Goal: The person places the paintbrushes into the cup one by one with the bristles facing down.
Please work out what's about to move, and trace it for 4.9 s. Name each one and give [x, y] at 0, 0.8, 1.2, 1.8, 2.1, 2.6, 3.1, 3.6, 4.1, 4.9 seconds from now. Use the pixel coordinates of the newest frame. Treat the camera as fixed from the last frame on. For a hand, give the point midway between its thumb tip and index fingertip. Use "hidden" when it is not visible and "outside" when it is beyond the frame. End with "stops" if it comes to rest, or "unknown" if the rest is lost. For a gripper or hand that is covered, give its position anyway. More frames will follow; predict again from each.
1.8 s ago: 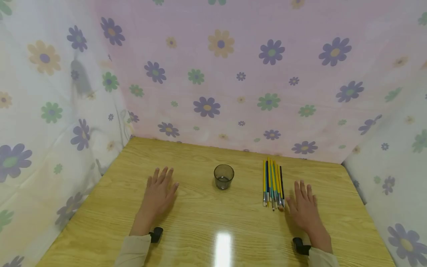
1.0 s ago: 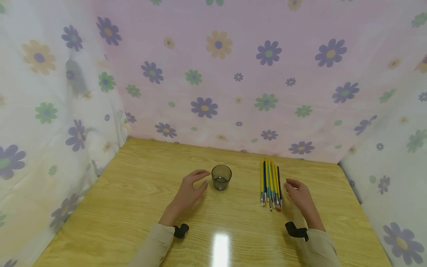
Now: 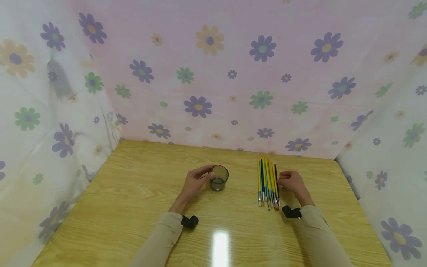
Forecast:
thin dark purple paintbrush: [277, 183] [279, 184] [278, 185] [280, 186] [280, 186] [280, 187] [280, 187] [281, 188] [283, 186] [286, 183]

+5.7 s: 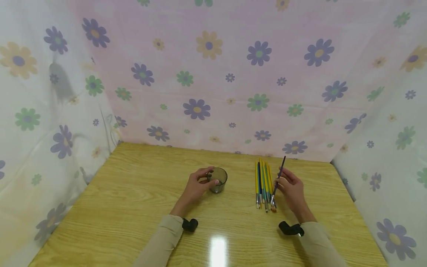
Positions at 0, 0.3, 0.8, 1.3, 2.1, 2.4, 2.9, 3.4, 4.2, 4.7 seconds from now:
thin dark purple paintbrush: [278, 182] [273, 181] [261, 173] [250, 161] [237, 155] [233, 157] [228, 160] [225, 163] [226, 166] [227, 167]
right hand: [274, 173] [269, 173] [257, 168] [245, 158] [232, 153] [228, 155] [224, 157] [221, 160] [220, 163] [225, 165]

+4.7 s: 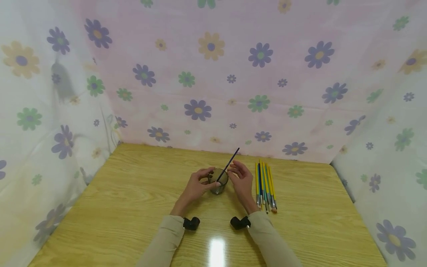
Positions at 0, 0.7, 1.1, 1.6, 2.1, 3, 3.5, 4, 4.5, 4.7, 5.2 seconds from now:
thin yellow paintbrush: [273, 186] [273, 186] [273, 186] [273, 186] [273, 186] [274, 187] [276, 187] [277, 188] [279, 189] stops
right hand: [226, 166] [245, 174] [260, 179] [273, 182] [273, 182] [271, 183] [272, 185] [271, 184] [273, 184] [275, 183] [277, 182]

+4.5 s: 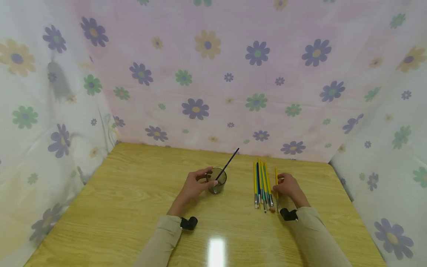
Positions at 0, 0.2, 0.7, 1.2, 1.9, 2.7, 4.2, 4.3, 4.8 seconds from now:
thin yellow paintbrush: [277, 188] [277, 188] [279, 187] [280, 181] [267, 184] [245, 183] [237, 167] [234, 168] [232, 167]
right hand: [272, 183] [273, 182] [275, 181] [275, 178] [263, 179] [242, 181] [231, 167] stops

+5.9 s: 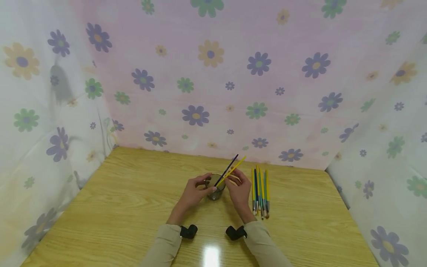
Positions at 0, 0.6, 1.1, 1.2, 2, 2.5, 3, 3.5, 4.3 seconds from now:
right hand: [223, 172] [232, 178] [251, 181] [254, 181] [269, 188] [269, 187] stops

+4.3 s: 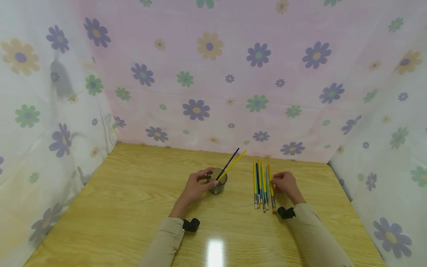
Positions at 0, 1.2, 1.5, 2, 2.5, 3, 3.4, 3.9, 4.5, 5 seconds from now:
wide yellow paintbrush: [272, 188] [274, 189] [276, 187] [275, 186] [271, 182] [262, 178] [255, 176] [252, 162] [241, 162] [233, 163]
right hand: [268, 180] [268, 181] [272, 177] [272, 176] [268, 173] [260, 172] [253, 171] [251, 159] [239, 159] [231, 161]

